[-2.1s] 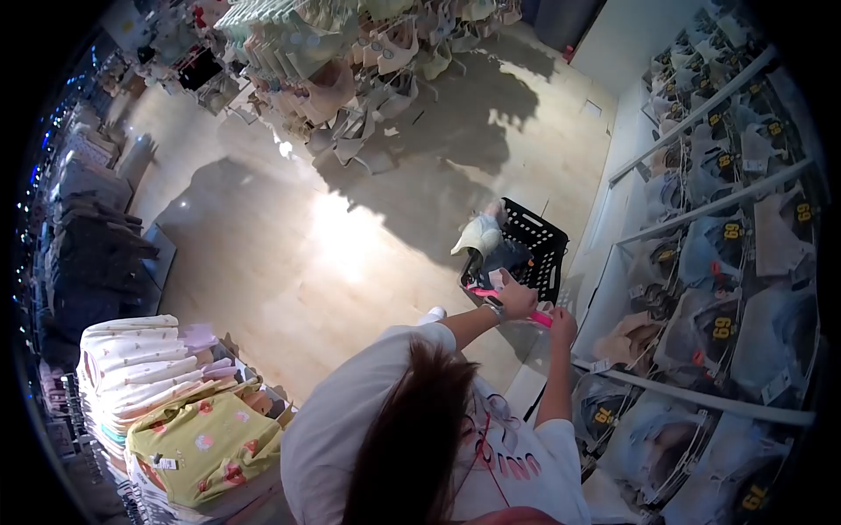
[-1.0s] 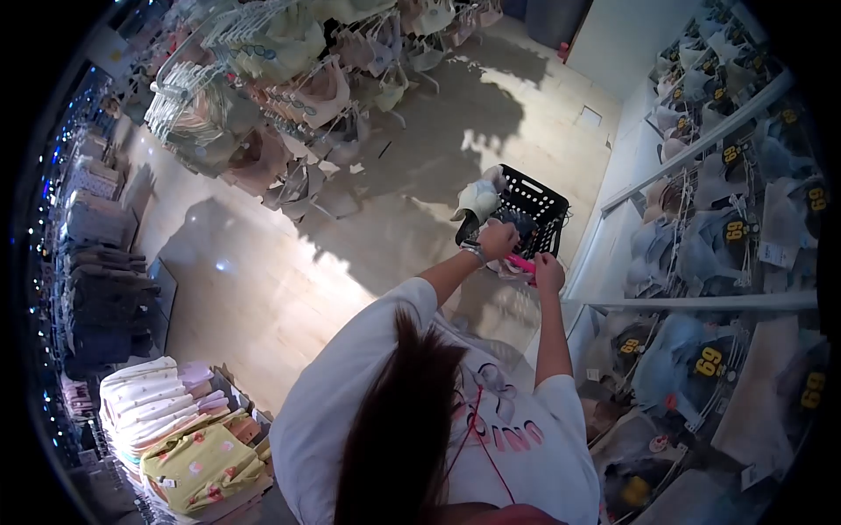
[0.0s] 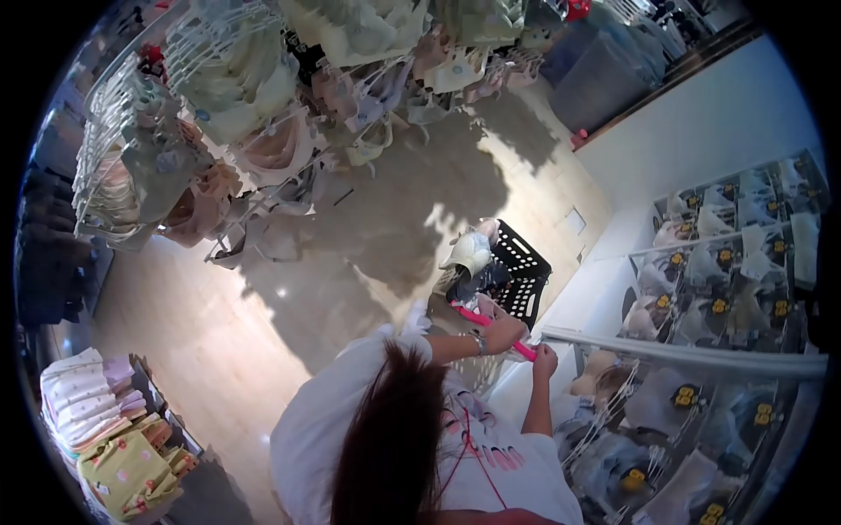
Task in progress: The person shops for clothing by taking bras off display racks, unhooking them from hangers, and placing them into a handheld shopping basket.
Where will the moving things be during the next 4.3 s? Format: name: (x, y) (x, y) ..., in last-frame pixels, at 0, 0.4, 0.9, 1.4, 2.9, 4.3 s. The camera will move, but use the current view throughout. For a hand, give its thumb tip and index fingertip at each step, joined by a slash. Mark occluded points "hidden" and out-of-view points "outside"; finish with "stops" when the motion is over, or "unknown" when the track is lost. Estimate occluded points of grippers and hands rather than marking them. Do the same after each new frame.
black shopping basket with pink handle: (506, 280) (520, 249) (527, 225) (527, 225) hidden hidden
lavender bra on white hanger: (499, 319) (535, 269) (550, 232) (473, 98) (398, 85) (397, 89)
left hand: (518, 337)/(517, 334) (552, 272)/(557, 260) (563, 217)/(565, 204) (460, 88)/(462, 83) (370, 87)/(376, 90) (360, 81)/(362, 88)
right hand: (541, 343)/(535, 347) (562, 304)/(560, 300) (582, 257)/(580, 255) (508, 111)/(507, 112) (417, 68)/(419, 67) (411, 72)/(410, 70)

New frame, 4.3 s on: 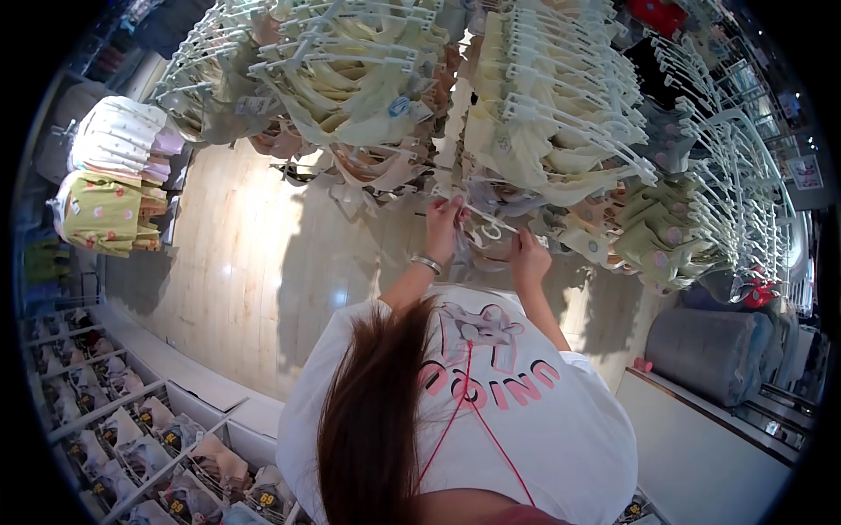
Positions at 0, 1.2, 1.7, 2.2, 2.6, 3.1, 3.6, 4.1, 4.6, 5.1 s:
lavender bra on white hanger: (484, 240) (472, 238) (469, 234) (483, 224) (482, 232) (486, 230) (502, 243) (508, 227) (493, 261) (512, 219)
left hand: (459, 198)/(458, 203) (450, 202)/(449, 216) (437, 195)/(431, 203) (464, 203)/(452, 199) (455, 200)/(443, 195) (456, 205)/(443, 194) (461, 193)/(448, 192) (472, 205)/(459, 202) (487, 237)/(475, 234) (515, 200)/(505, 196)
right hand: (518, 235)/(520, 231) (513, 229)/(517, 230) (518, 223)/(523, 223) (539, 222)/(544, 200) (551, 230)/(546, 221) (564, 205)/(562, 199) (562, 229)/(563, 212) (571, 217)/(566, 216) (541, 259)/(543, 251) (562, 218)/(567, 209)

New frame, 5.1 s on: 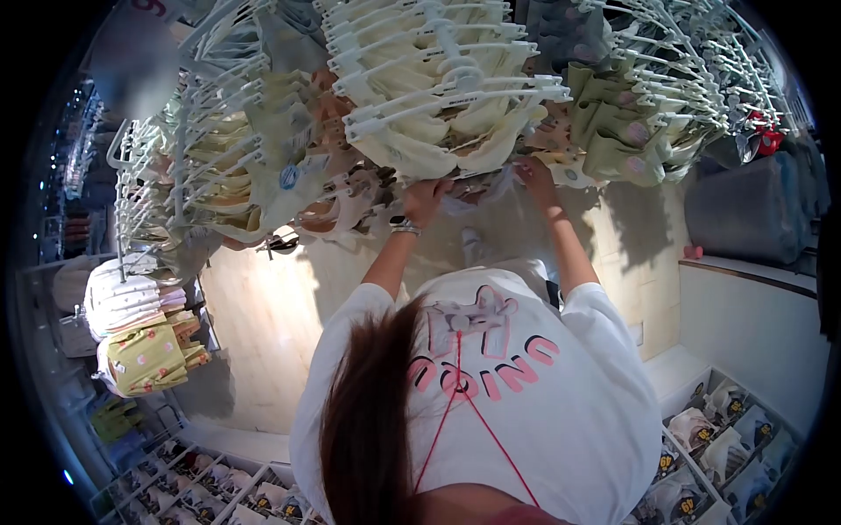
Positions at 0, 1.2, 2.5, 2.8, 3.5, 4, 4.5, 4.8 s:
black shopping basket with pink handle: hidden (546, 377) (566, 446) (575, 439) (609, 396) (570, 373) (601, 392) (608, 405)
lavender bra on white hanger: (476, 192) (461, 167) stops
gray-blue bra with round tag: hidden hidden (550, 328) (550, 328) (550, 328) (548, 328) (561, 359) (578, 403)
left hand: (452, 184)/(444, 183) (443, 309)/(449, 304) (506, 437)/(525, 431) (511, 418)/(520, 415) (528, 359)/(527, 354) (534, 325)/(537, 325) (543, 364)/(539, 362) (575, 401)/(576, 400)
right hand: (516, 170)/(516, 158) (416, 308)/(417, 290) (539, 453)/(535, 454) (539, 453)/(532, 454) (551, 454)/(556, 454) (559, 453)/(542, 454) (561, 451)/(560, 453) (566, 456)/(566, 458)

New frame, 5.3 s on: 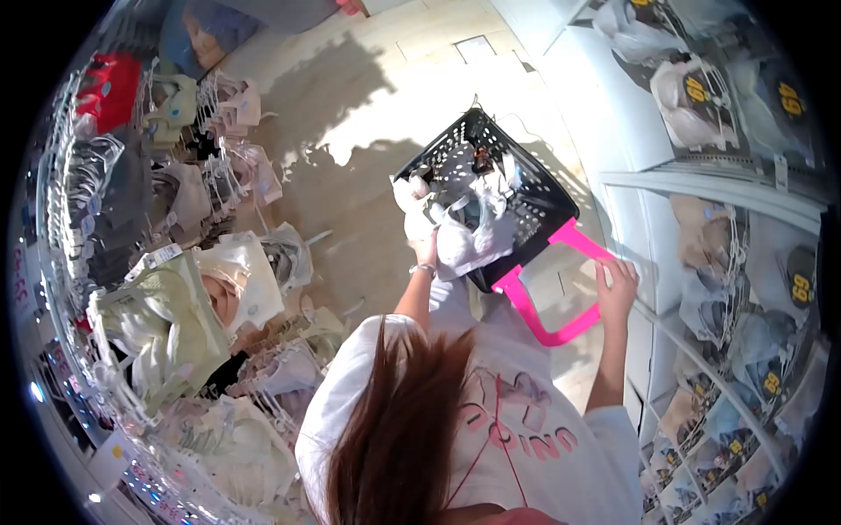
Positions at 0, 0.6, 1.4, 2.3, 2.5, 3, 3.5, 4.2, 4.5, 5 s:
black shopping basket with pink handle: (489, 201) (482, 194) (490, 204) (498, 357) stops
gray-blue bra with round tag: (470, 239) (469, 240) (477, 251) (524, 410) (513, 428) (492, 465) (524, 521) (449, 441) (477, 470) (558, 466)
left hand: (437, 231)/(423, 231) (458, 235)/(461, 239) (475, 240)/(486, 235) (433, 500)/(460, 482) (378, 524)/(392, 512) outside outside (406, 487)/(405, 479) (453, 510)/(438, 499) (534, 497)/(517, 492)
right hand: (600, 269)/(603, 266) (597, 264)/(600, 264) (596, 264)/(601, 262) (602, 333)/(581, 311) (663, 388)/(646, 364) (678, 494)/(679, 458) unknown

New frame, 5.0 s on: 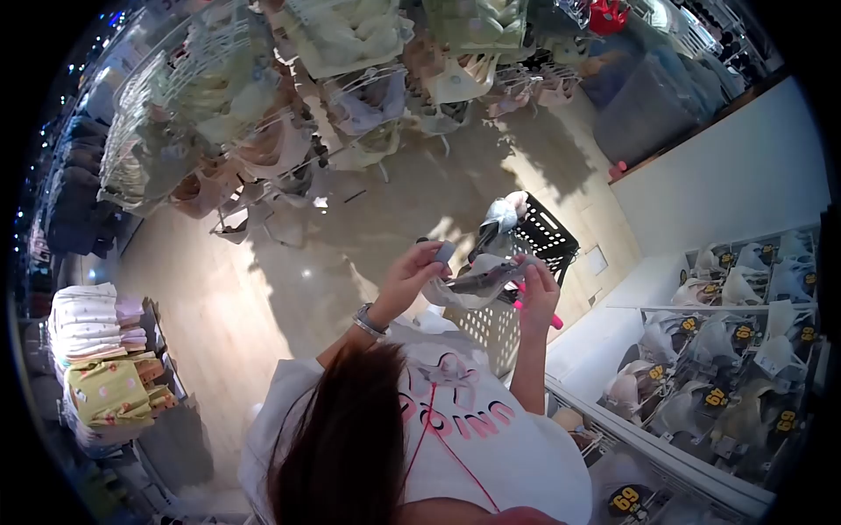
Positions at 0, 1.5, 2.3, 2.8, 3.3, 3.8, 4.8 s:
black shopping basket with pink handle: (530, 244) (530, 244) (530, 244) (576, 277) (585, 262) (592, 242) (571, 278)
gray-blue bra with round tag: (476, 283) (287, 421) (464, 372) (541, 318) (542, 303) (538, 252) (568, 206)
left hand: (439, 266)/(445, 245) (253, 397)/(260, 397) (449, 345)/(451, 350) (550, 296)/(550, 293) (552, 267)/(545, 266) (561, 228)/(555, 222) (601, 218)/(596, 215)
right hand: (528, 268)/(524, 258) (287, 395)/(286, 389) (523, 338)/(522, 332) (566, 308)/(564, 305) (577, 295)/(573, 295) (567, 264)/(561, 264) (563, 208)/(562, 219)

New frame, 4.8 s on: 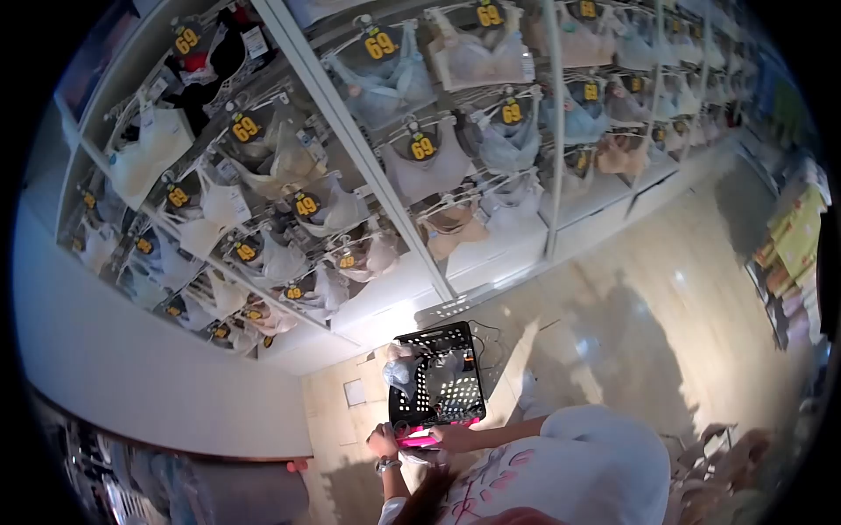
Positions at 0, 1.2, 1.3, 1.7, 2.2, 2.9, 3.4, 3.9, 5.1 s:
black shopping basket with pink handle: (436, 377) (503, 347) (509, 343) (540, 332) (594, 308) (665, 275) (688, 256) (698, 242) (724, 210)
gray-blue bra with round tag: (420, 446) (438, 397) (444, 388) (495, 351) (579, 309) (668, 254) (703, 234) (723, 221) (745, 180)
left hand: (384, 426)/(386, 431) (435, 343)/(433, 347) (445, 336)/(443, 339) (500, 306)/(495, 311) (586, 258)/(580, 267) (672, 219)/(667, 223) (703, 202)/(699, 205) (720, 193)/(716, 196) (742, 159)/(740, 160)
right hand: (430, 445)/(431, 435) (451, 397)/(460, 389) (457, 389)/(468, 381) (508, 361)/(515, 354) (590, 311)/(596, 304) (680, 258)/(687, 251) (709, 241)/(713, 236) (729, 224)/(732, 219) (749, 184)/(750, 181)

